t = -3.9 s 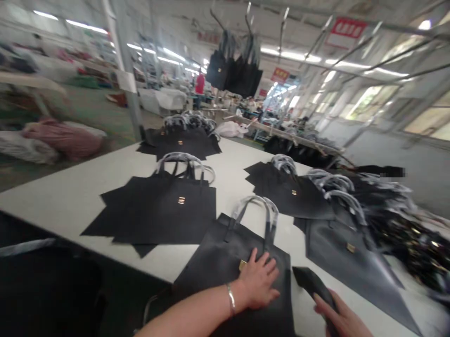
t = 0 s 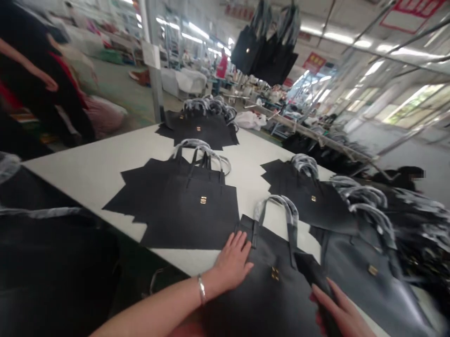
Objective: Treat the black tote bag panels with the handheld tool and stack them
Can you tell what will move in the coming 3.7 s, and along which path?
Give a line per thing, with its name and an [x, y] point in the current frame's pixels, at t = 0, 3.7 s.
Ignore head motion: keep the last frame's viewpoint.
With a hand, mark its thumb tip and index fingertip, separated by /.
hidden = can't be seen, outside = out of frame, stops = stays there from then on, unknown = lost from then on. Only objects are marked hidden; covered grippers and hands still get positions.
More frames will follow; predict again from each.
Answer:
black tote bag panel with gold clasp: [267, 290] [274, 270]
left hand: [254, 263]/[252, 242] [243, 237]/[247, 235]

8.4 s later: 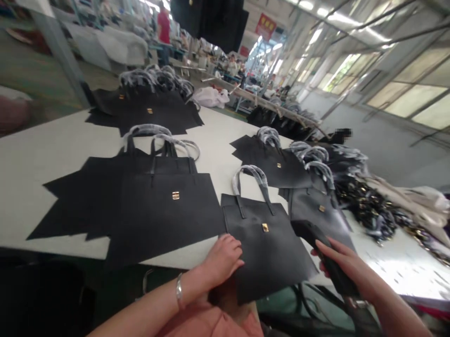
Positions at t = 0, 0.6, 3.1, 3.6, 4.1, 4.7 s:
black handheld tool: [325, 255] [358, 309] hidden hidden [297, 249] [294, 235]
left hand: [244, 263]/[241, 256] [279, 285]/[283, 261] unknown
right hand: [314, 241]/[314, 244] [340, 282]/[341, 292] unknown

